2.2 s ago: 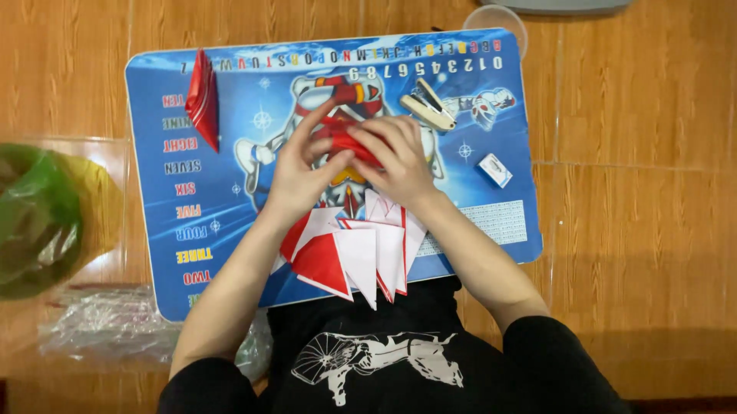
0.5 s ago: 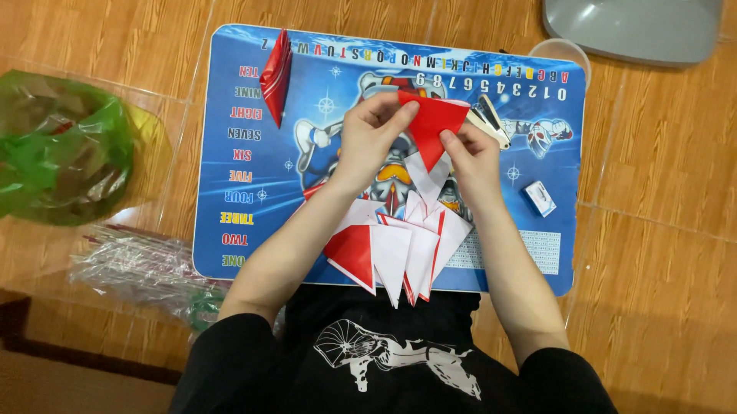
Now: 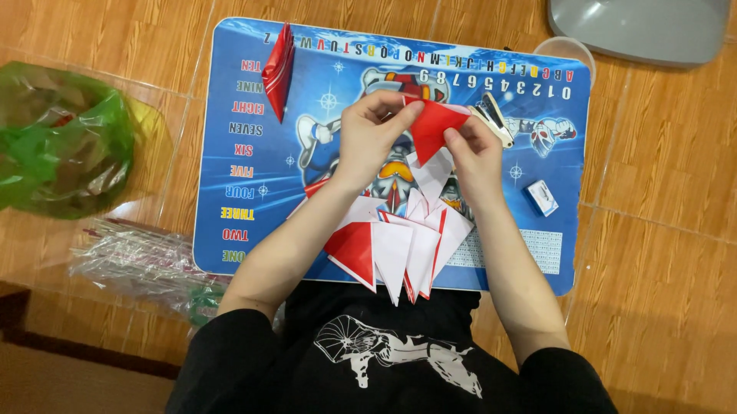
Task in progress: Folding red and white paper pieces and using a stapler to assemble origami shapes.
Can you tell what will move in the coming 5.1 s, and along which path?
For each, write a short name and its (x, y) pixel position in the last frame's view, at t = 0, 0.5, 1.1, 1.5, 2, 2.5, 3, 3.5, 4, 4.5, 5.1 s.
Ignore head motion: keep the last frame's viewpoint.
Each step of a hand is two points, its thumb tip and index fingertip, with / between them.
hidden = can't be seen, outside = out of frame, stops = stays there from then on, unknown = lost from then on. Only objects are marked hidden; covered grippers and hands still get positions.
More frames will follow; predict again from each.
red folded paper piece: (433, 125) (437, 129) (438, 132) (437, 133) (441, 128) (444, 122) (423, 131) (425, 123) (421, 121) (437, 101) (443, 132)
left hand: (414, 107)/(412, 103) (417, 110)/(414, 109) (416, 110)/(412, 112) (415, 109)/(413, 110) (418, 109)/(413, 100) (444, 150)/(442, 136) (411, 112)/(402, 106) (386, 95)/(385, 96) (384, 96)/(380, 96) (393, 99)/(391, 91) (433, 142)/(432, 124)
right hand: (449, 131)/(446, 116) (465, 124)/(459, 125) (466, 126)/(462, 130) (466, 127)/(462, 131) (473, 127)/(468, 130) (444, 146)/(449, 139) (438, 145)/(444, 139) (456, 141)/(447, 116) (489, 115)/(465, 123) (476, 126)/(466, 119) (454, 141)/(450, 136)

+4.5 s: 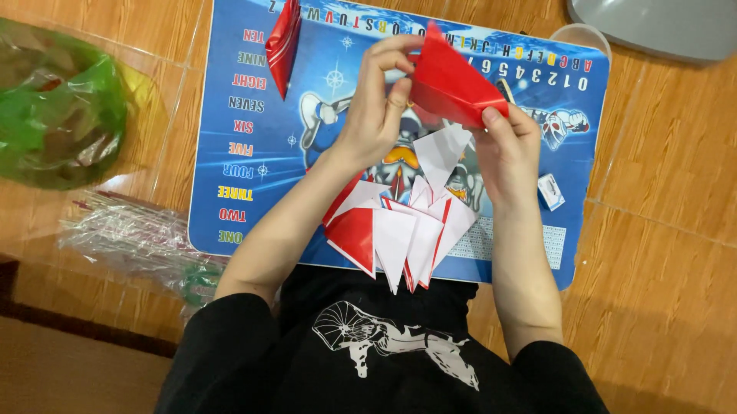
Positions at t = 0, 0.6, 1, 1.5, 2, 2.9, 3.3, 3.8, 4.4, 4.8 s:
red folded paper piece: (451, 83) (455, 117) (462, 126) (448, 158) (433, 142) (405, 82) (402, 89) (406, 89) (412, 93) (415, 94)
left hand: (407, 78)/(405, 68) (445, 126)/(445, 108) (449, 135)/(445, 121) (454, 145)/(447, 136) (442, 112)/(441, 106) (404, 101)/(403, 92) (402, 123)/(402, 112) (398, 122)/(398, 111) (397, 119)/(397, 111) (408, 104)/(399, 98)
right hand: (490, 112)/(478, 104) (465, 127)/(461, 122) (473, 134)/(483, 109) (512, 116)/(508, 116) (444, 143)/(447, 140) (458, 120)/(461, 104) (425, 134)/(421, 114) (425, 126)/(423, 113) (431, 118)/(431, 109) (430, 110)/(432, 102)

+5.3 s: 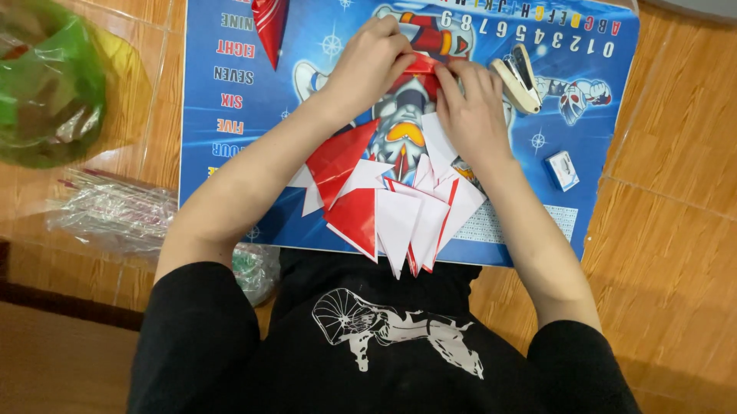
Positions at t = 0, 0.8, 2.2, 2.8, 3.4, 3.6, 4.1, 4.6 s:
red folded paper piece: (419, 64) (415, 62) (415, 59) (416, 58) (419, 58) (418, 58) (419, 58) (405, 46)
left hand: (412, 56)/(405, 52) (409, 50)/(401, 43) (406, 45)/(397, 41) (405, 45)/(395, 40) (406, 45)/(397, 40) (406, 45)/(395, 41) (404, 45)/(394, 41) (407, 91)/(404, 76)
right hand: (439, 92)/(438, 67) (437, 99)/(443, 70) (439, 98)/(446, 64) (445, 96)/(448, 60) (450, 96)/(453, 63) (454, 96)/(455, 65) (457, 93)/(458, 64) (447, 91)/(457, 60)

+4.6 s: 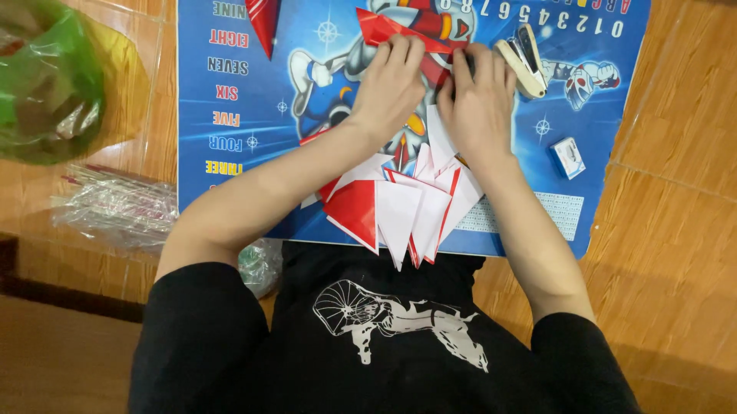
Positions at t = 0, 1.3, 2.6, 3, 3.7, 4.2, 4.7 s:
red folded paper piece: (403, 33) (431, 42) (542, 12) (504, 2) outside outside (536, 22)
left hand: (406, 80)/(402, 65) (417, 48)/(417, 32) (497, 68)/outside (486, 0)/outside outside outside (483, 49)/(533, 14)
right hand: (447, 80)/(457, 48) (467, 66)/(477, 35) outside outside/(574, 1) (483, 27)/outside (501, 22)/(496, 16) (552, 7)/(529, 50)

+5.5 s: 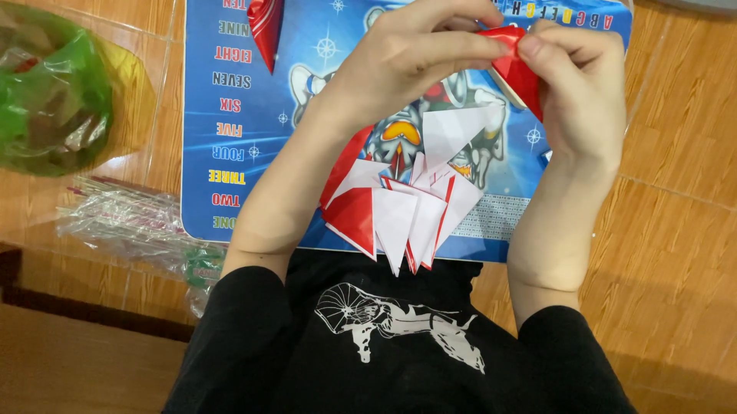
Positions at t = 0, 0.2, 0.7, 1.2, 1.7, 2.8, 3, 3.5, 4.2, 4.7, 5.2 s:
red folded paper piece: (516, 67) (514, 75) (502, 41) (505, 44) (503, 44) (480, 29) (487, 31) (513, 31) (522, 39) (478, 14) (500, 16)
cream stapler: hidden hidden hidden hidden hidden (518, 44) (513, 60) (520, 70) (535, 69) (500, 46) (501, 67)
left hand: (484, 66)/(502, 45) (484, 68)/(503, 50) (482, 23)/outside (483, 20)/outside (484, 13)/outside (452, 4)/(451, 14) (463, 9)/(460, 18) (485, 34)/(486, 19) (502, 87)/(499, 30) (461, 9)/(459, 12) outside/(393, 20)
right hand: (528, 45)/(519, 63) (523, 49)/(510, 55) (511, 23)/(505, 18) (505, 27)/(504, 22) (526, 15)/(512, 12) (514, 74)/(522, 21) (502, 82)/(516, 20) (502, 88)/(526, 30) (515, 81)/(546, 41) (483, 68)/(511, 22) (494, 67)/(499, 34)

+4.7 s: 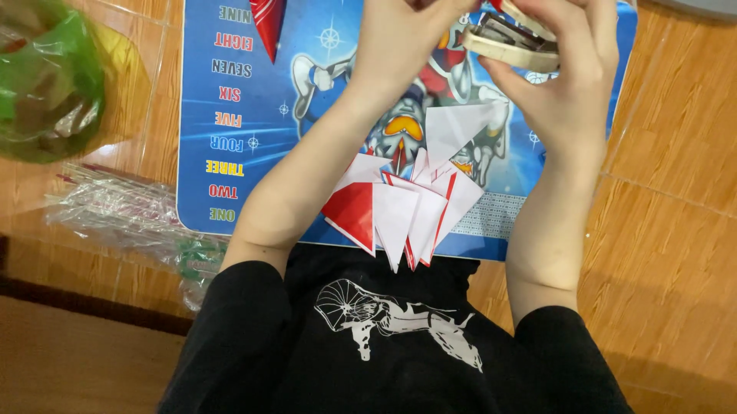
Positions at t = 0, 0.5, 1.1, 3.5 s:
red folded paper piece: (489, 5) (512, 7) (544, 11) (507, 10)
cream stapler: (514, 38) (508, 60) hidden hidden
stack of nested red origami cones: (267, 21) (267, 21) (267, 21) (411, 6)
left hand: outside/(469, 1) outside/(400, 7) (512, 28)/(526, 0) (433, 18)/(413, 7)
right hand: (493, 60)/(526, 13) (500, 60)/(507, 26) (561, 30)/(517, 37) (488, 42)/(489, 26)

